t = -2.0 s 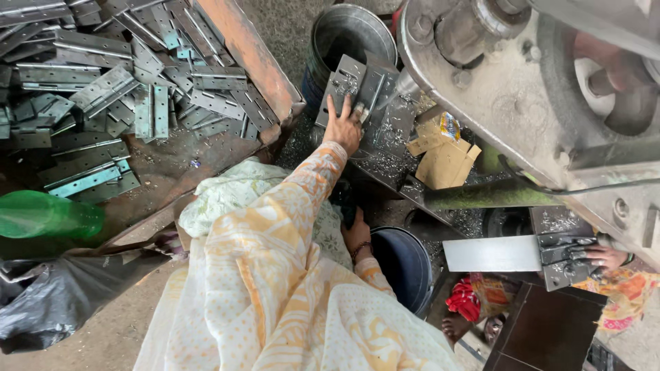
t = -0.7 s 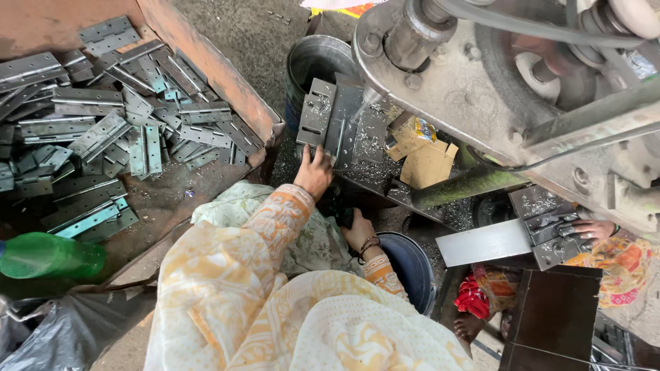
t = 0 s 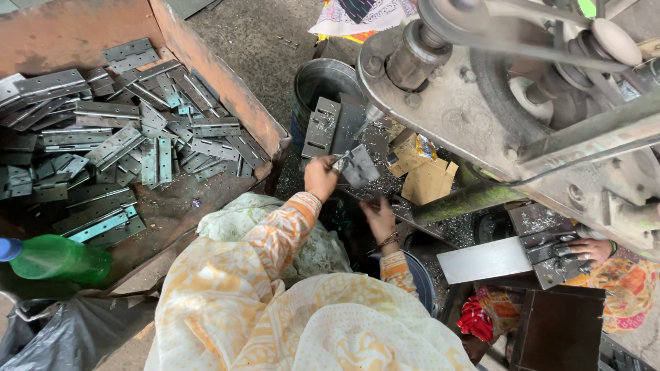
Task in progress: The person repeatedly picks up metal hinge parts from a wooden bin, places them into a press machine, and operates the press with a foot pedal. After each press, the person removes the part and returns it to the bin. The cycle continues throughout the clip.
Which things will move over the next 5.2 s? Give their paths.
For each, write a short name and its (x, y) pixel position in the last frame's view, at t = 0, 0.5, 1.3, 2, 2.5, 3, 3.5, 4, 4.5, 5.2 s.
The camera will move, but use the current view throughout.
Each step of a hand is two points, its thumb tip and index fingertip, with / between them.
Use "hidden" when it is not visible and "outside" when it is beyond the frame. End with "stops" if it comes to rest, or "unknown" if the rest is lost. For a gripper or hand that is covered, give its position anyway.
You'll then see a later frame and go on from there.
steel butt hinge: (356, 166) (348, 162) (349, 148) (345, 135) (351, 131) (351, 126) (352, 123) (352, 119) stops
machine lever with dark green wrapped handle: (349, 229) (349, 229) (343, 236) (337, 236) (348, 228) (343, 234) (346, 229) (345, 230) (346, 228) (340, 233)
left hand: (339, 168)/(335, 160) (327, 166)/(325, 142) (339, 176)/(337, 165) (338, 167)/(336, 155) (341, 165)/(338, 155) (341, 165)/(340, 154) (344, 155)/(340, 144) (345, 149)/(341, 137) (348, 142)/(345, 128) (334, 149)/(332, 135)
right hand: (362, 203)/(368, 199) (360, 184)/(363, 174) (332, 242)/(349, 225) (330, 243)/(347, 227) (343, 242)/(354, 225) (338, 244)/(351, 225) (344, 239)/(357, 221) (343, 243)/(355, 224) (344, 241)/(357, 222) (337, 242)/(351, 225)

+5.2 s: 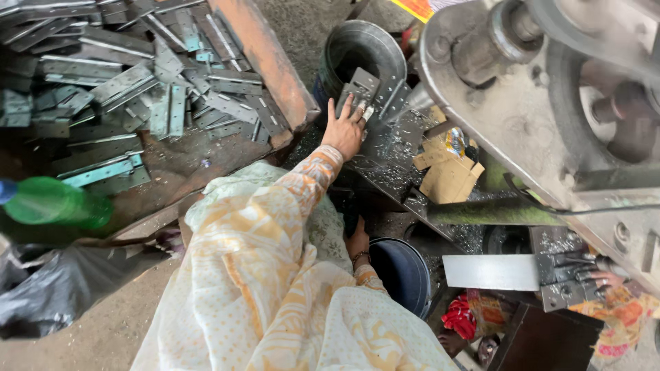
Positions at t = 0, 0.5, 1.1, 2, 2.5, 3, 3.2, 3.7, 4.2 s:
steel butt hinge: (168, 110) (168, 110) (174, 95) (386, 113) (383, 118) (386, 117) (383, 114) (389, 105) (383, 109)
machine lever with dark green wrapped handle: (350, 221) (354, 211) (360, 212) (357, 216) (357, 217) (357, 219) (357, 216) (354, 221) (349, 220)
left hand: (363, 133)/(363, 116) (226, 151)/(216, 135) (180, 119)/(177, 113) (358, 177)/(367, 167) (360, 162)/(362, 141) (359, 159)/(358, 147) (356, 162)/(358, 149) (365, 160)/(364, 144) (371, 152)/(366, 141)

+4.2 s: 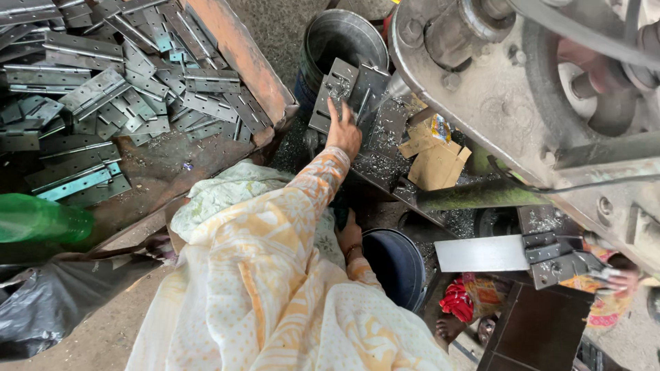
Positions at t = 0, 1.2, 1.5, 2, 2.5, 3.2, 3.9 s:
steel butt hinge: (366, 99) (371, 100) (374, 91) (372, 93) (355, 133) (375, 155) (357, 130)
left hand: (357, 144)/(352, 133) (355, 132)/(353, 120) (359, 118)/(358, 107) (354, 124)/(355, 113) (334, 167)/(337, 152) (360, 151)/(364, 143) (345, 164)/(345, 143)
right hand: (337, 224)/(352, 209) (344, 226)/(358, 207) (339, 226)/(354, 207) (338, 228)/(352, 207) (343, 223)/(356, 206) (373, 182)/(384, 169) (352, 178)/(358, 160)

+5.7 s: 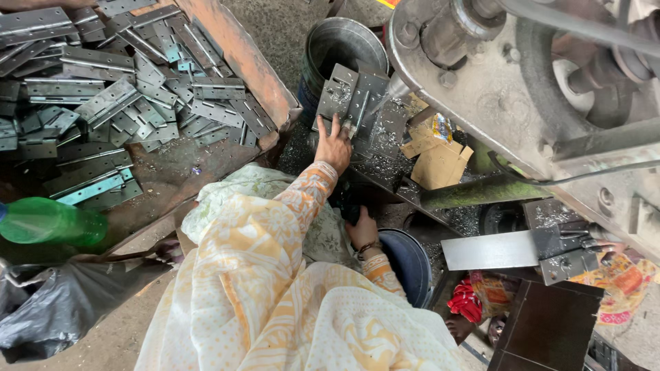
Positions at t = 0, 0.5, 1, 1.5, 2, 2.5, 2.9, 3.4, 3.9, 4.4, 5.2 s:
steel butt hinge: (364, 107) (366, 108) (372, 91) (365, 93) (368, 86) hidden hidden hidden hidden hidden hidden
steel butt hinge: (218, 113) (218, 113) (218, 113) (218, 113) (218, 113) (218, 113) (218, 113) (208, 107) (202, 144) (365, 103) (366, 102)
left hand: (349, 150)/(346, 137) (349, 150)/(347, 136) (356, 138)/(354, 125) (353, 127)/(351, 113) (354, 128)/(356, 112) (213, 153)/(207, 138) (227, 125)/(204, 116) (212, 106)/(194, 102) (188, 144)/(172, 139) (312, 133)/(325, 110) (347, 160)/(354, 149)

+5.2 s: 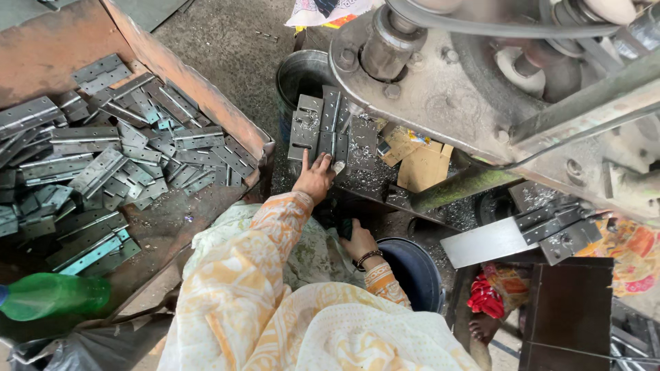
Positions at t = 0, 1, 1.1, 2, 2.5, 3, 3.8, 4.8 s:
steel butt hinge: (334, 124) (329, 118) (326, 116) (328, 125) (331, 124) (335, 112) (332, 157) (367, 154)
machine lever with dark green wrapped handle: (343, 227) (338, 229) (338, 228) (336, 234) (339, 235) (336, 238) (344, 227) (347, 234)
left hand: (329, 180)/(334, 168) (327, 169)/(322, 161) (326, 167)/(321, 159) (327, 161)/(323, 148) (325, 158)/(324, 148) (328, 149)/(326, 139) (323, 185)/(320, 173) (342, 142)/(347, 136)
right hand: (340, 240)/(354, 221) (339, 243)/(348, 224) (339, 243)/(349, 225) (337, 243)/(347, 224) (341, 243)/(349, 225) (329, 248)/(341, 230) (342, 237)/(353, 221) (378, 177)/(390, 161)

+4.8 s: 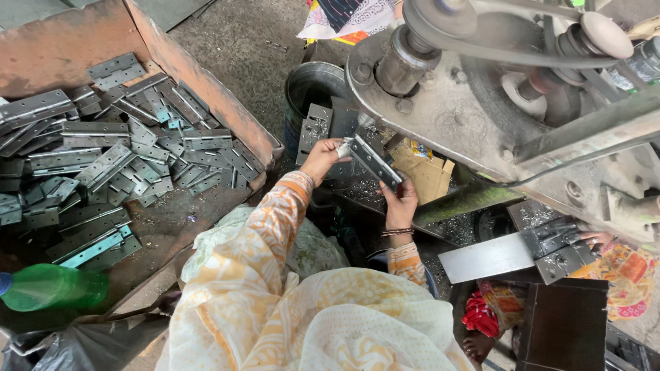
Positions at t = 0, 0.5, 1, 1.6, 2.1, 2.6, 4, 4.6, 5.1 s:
steel butt hinge: (373, 162) (335, 156) (339, 156) (341, 152) (339, 141) (335, 141) (341, 132) (344, 119) hidden
machine lever with dark green wrapped handle: (349, 239) (346, 237) (344, 235) (341, 242) (341, 239) (339, 239) (340, 238) (338, 239) (337, 221)
left hand: (348, 149)/(354, 143) (330, 183)/(328, 164) (332, 178)/(329, 169) (332, 181)/(328, 168) (333, 168)/(329, 157) (330, 178)/(325, 165) (330, 168)/(327, 156) (330, 155)/(327, 137) (216, 185)/(210, 175)
right hand: (382, 185)/(394, 170) (340, 199)/(341, 174) (339, 247)/(351, 226) (330, 252)/(344, 235) (336, 247)/(350, 230) (336, 246)/(347, 230) (337, 247)/(348, 229) (336, 249)/(347, 229) (342, 239)/(353, 224)

